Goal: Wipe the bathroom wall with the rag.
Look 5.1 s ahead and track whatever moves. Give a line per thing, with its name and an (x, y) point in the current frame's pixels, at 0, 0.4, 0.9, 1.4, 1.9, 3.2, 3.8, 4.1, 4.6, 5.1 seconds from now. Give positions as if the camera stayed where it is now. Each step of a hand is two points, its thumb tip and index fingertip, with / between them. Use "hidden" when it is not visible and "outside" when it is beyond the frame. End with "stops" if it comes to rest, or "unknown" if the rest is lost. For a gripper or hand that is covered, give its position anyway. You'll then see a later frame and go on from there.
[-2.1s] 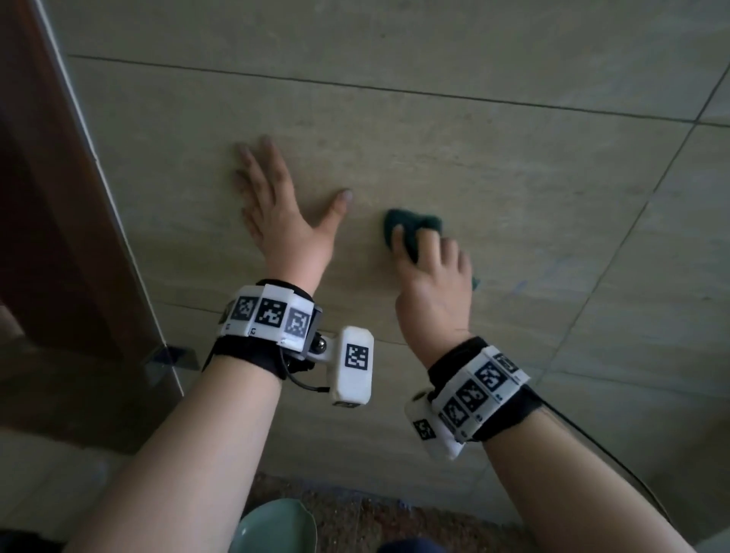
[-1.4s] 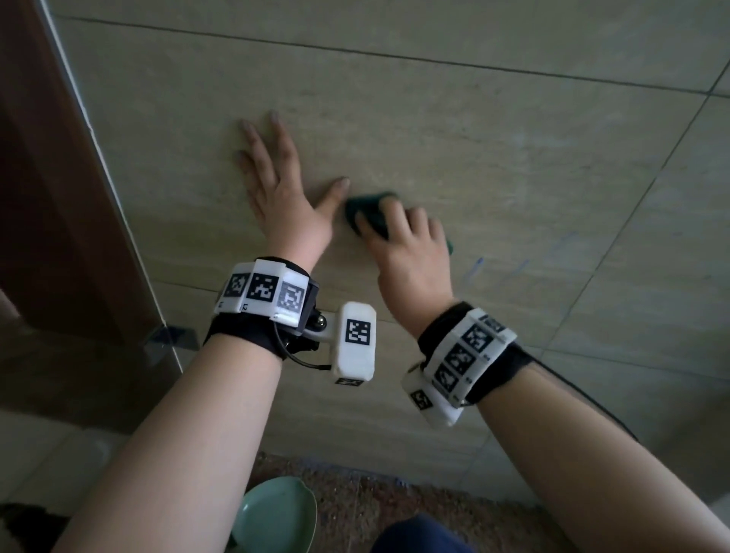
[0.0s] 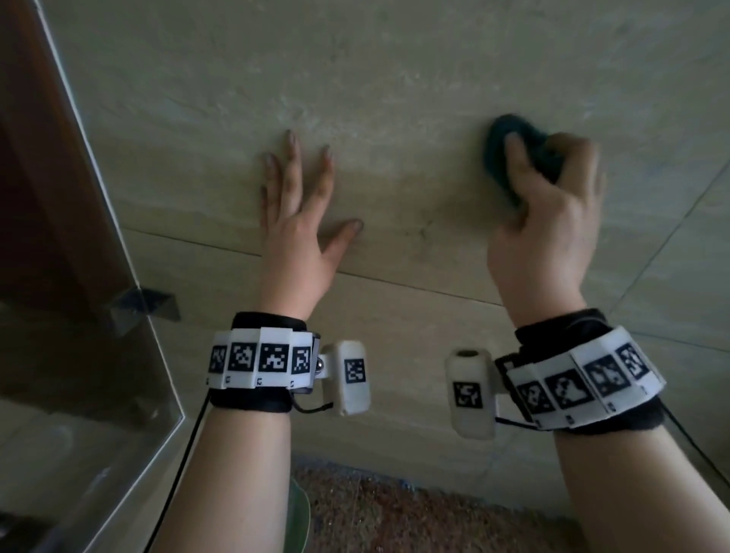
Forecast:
dark green rag: (525, 155) (447, 202) (449, 211) (458, 257) (442, 303) (593, 241) (558, 274) (485, 351) (519, 338) (562, 341)
left hand: (359, 220)/(322, 155) (364, 222)/(326, 162) (359, 228)/(328, 167) (418, 218)/(391, 156) (423, 218)/(394, 154) (484, 229)/(459, 154) (491, 236)/(466, 165) (491, 242)/(466, 169) (500, 258)/(488, 184) (525, 268)/(517, 190)
right hand: (524, 216)/(510, 144) (466, 244)/(435, 198) (466, 249)/(437, 202) (474, 293)/(441, 253) (458, 333)/(428, 298) (601, 278)/(578, 235) (577, 308)/(545, 270) (511, 373)/(473, 352) (540, 365)/(504, 330) (574, 374)/(553, 334)

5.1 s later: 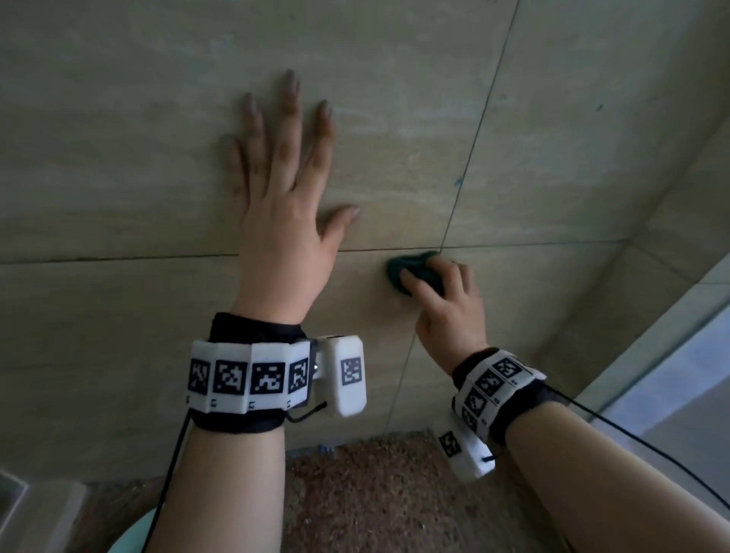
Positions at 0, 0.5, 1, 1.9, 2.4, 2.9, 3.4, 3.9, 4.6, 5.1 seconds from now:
dark green rag: (415, 273) (444, 273) (448, 176) (476, 218) outside (588, 28) (514, 236) outside outside (635, 135)
left hand: (353, 204)/(313, 110) (358, 204)/(321, 102) (380, 195)/(340, 96) (453, 71)/outside (463, 52)/outside (495, 71)/outside (523, 79)/outside (542, 75)/outside (578, 97)/outside (576, 117)/outside
right hand: (432, 302)/(405, 268) (456, 303)/(436, 265) (466, 218)/(449, 162) (486, 245)/(458, 210) (548, 40)/outside (592, 85)/(592, 9) (512, 260)/(497, 227) (647, 27)/outside (703, 51)/outside (631, 171)/(638, 125)

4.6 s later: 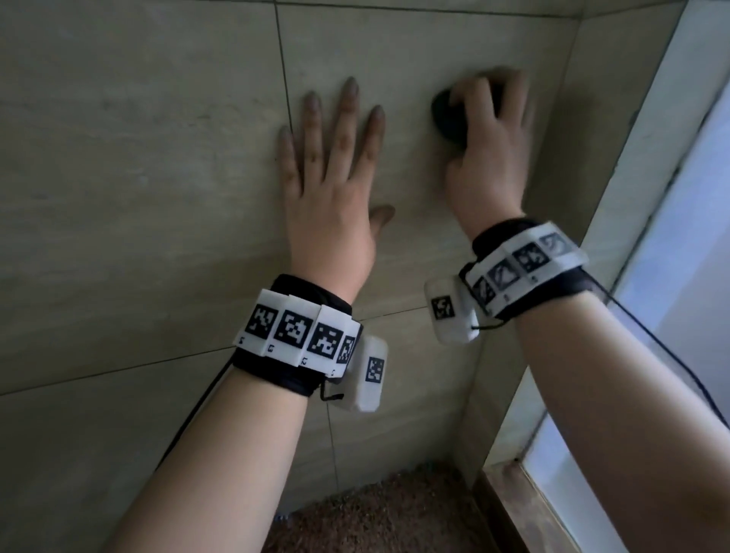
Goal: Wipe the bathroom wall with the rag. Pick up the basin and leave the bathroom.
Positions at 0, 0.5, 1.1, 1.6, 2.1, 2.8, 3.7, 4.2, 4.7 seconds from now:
dark green rag: (459, 112) (458, 215) (468, 240) (471, 294) (482, 263) (208, 344) (26, 441) outside outside
left hand: (384, 203)/(370, 108) (391, 216)/(378, 117) (392, 221)/(379, 124) (388, 227)/(379, 133) (349, 246)/(336, 163) (155, 327)/(118, 257) outside outside outside
right hand: (472, 158)/(458, 104) (462, 243)/(458, 207) (473, 269)/(464, 237) (475, 325)/(465, 298) (481, 297)/(475, 261) (231, 380)/(206, 343) (59, 452)/(28, 423) (170, 546)/(151, 532) outside

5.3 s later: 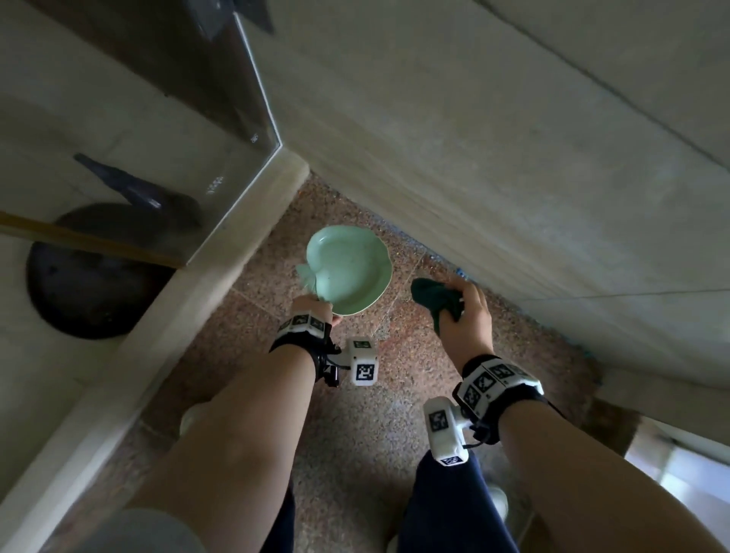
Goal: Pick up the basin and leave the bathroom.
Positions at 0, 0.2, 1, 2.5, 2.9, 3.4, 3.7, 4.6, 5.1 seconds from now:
dark green rag: (437, 299) (462, 323) hidden hidden hidden hidden hidden hidden hidden
light green apple-shaped basin: (347, 269) (341, 291) hidden hidden hidden hidden hidden hidden outside
left hand: (329, 297)/(332, 308) (320, 318)/(321, 327) unknown
right hand: (448, 311)/(447, 287) (472, 340)/(473, 316) unknown

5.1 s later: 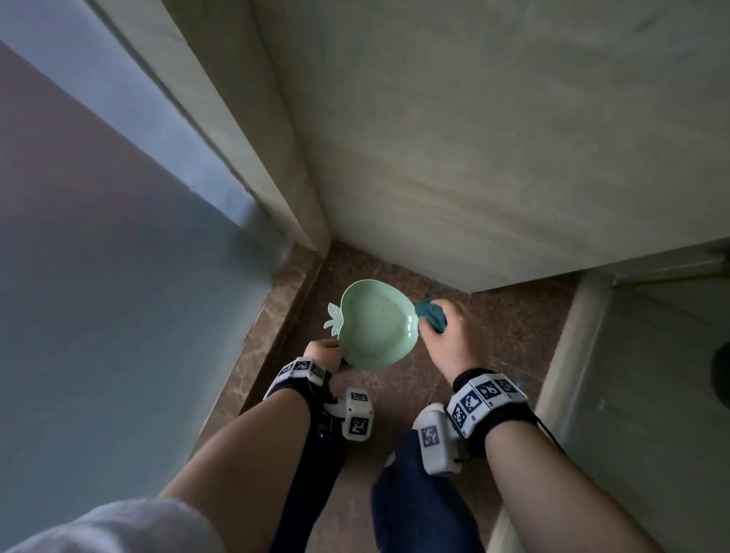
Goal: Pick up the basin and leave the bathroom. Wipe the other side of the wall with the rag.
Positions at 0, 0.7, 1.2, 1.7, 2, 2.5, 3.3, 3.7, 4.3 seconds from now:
dark green rag: (430, 315) (417, 318) (422, 321) (431, 336) (451, 322) (550, 195) hidden hidden hidden
light green apple-shaped basin: (376, 324) (371, 304) (371, 304) (371, 304) (371, 304) (371, 304) hidden hidden hidden
left hand: (346, 360)/(350, 342) (360, 328)/(361, 327) (363, 320)/(362, 328) (359, 323)/(355, 328) (359, 296)/(360, 301) (319, 70)/(320, 97) unknown
right hand: (422, 319)/(427, 306) (412, 314)/(417, 311) (419, 313)/(425, 311) (424, 330)/(429, 327) (441, 313)/(449, 306) (508, 174)/(520, 158) unknown

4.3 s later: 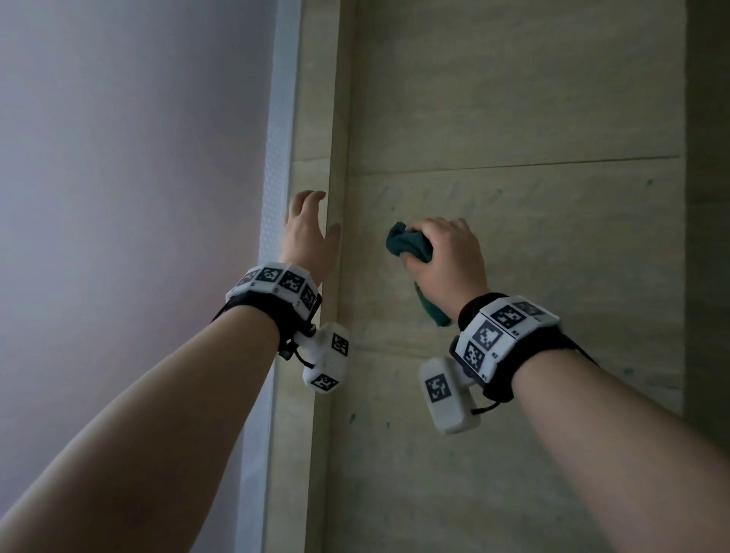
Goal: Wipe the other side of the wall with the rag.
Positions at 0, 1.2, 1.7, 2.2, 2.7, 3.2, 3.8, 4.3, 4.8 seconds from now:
dark green rag: (413, 253) (396, 186) (377, 207) (368, 213) (385, 191) (354, 235) (355, 239) (397, 179) (417, 178)
left hand: (335, 223)/(319, 192) (327, 204)/(313, 171) stops
right hand: (405, 250)/(410, 228) (398, 183)/(396, 178) (381, 205)/(375, 203) (376, 211)/(368, 213) (384, 190)/(376, 186) (362, 233)/(347, 234) (369, 228)/(346, 231) (405, 180)/(391, 171) (420, 172)/(415, 170)

